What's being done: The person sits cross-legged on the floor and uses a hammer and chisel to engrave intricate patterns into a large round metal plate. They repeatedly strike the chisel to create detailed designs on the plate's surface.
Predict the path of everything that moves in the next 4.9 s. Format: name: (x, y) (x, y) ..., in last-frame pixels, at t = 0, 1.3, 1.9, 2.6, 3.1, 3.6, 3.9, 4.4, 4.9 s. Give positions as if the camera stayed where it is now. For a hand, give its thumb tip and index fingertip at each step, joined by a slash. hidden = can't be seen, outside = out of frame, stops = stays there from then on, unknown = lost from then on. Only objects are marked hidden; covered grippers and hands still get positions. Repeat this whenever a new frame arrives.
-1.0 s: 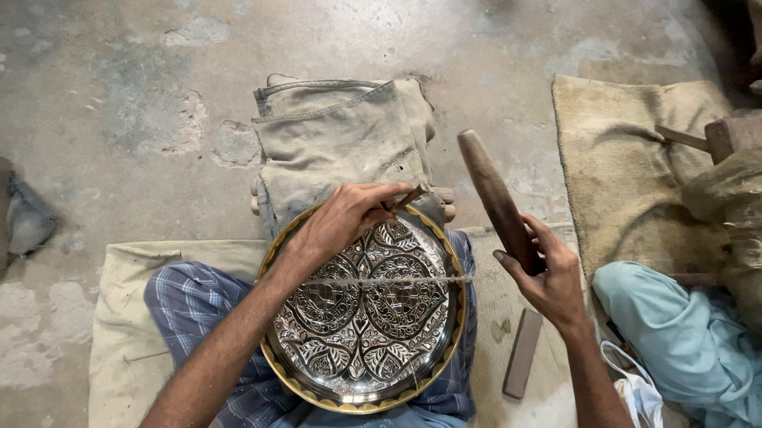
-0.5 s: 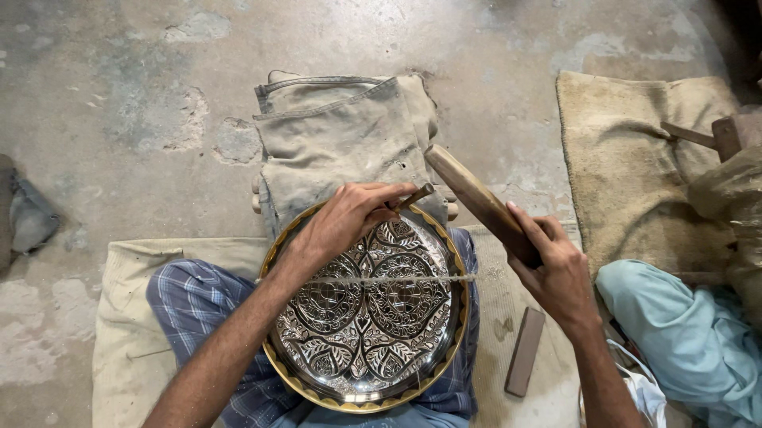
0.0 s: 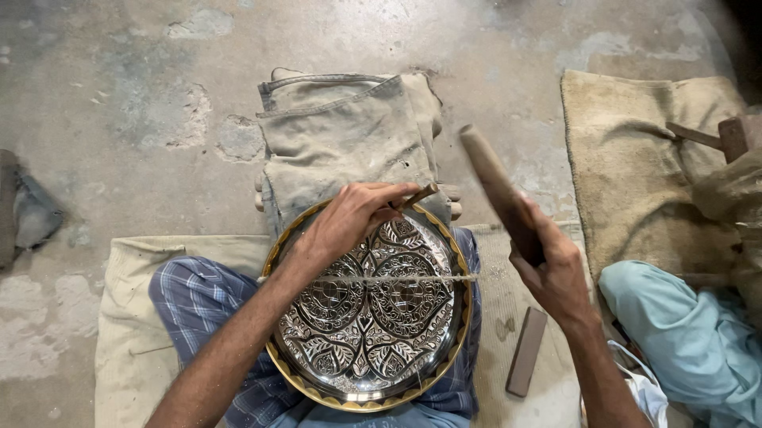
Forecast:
wooden mallet stick: (504, 199) (495, 217) (502, 202) (526, 192) (500, 206) (499, 204) (533, 188) (493, 204) (505, 194)
right hand: (509, 247)/(529, 195) (530, 259)/(521, 208) (522, 252)/(528, 203) (518, 243)/(540, 195) (531, 253)/(531, 201) (530, 241)/(532, 197) (524, 233)/(551, 188) (528, 248)/(521, 198) (530, 231)/(537, 188)

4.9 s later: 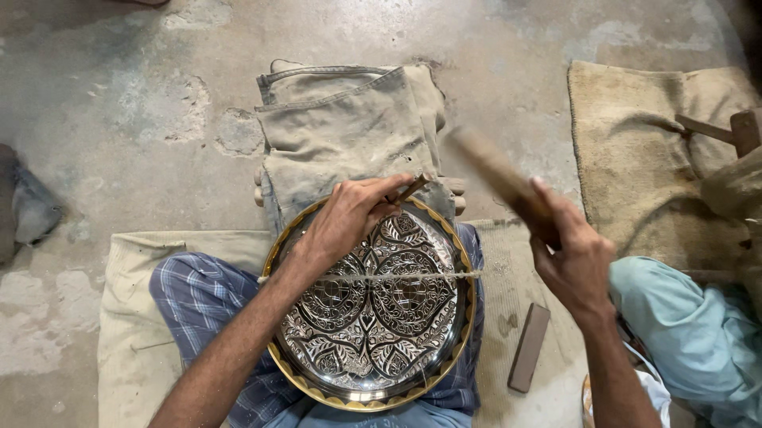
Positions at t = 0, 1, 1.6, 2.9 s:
wooden mallet stick: (510, 189) (522, 185) (525, 184) (493, 206)
right hand: (535, 227)/(543, 183) (542, 230)/(553, 181) (520, 238)/(537, 187) (528, 235)/(516, 197)

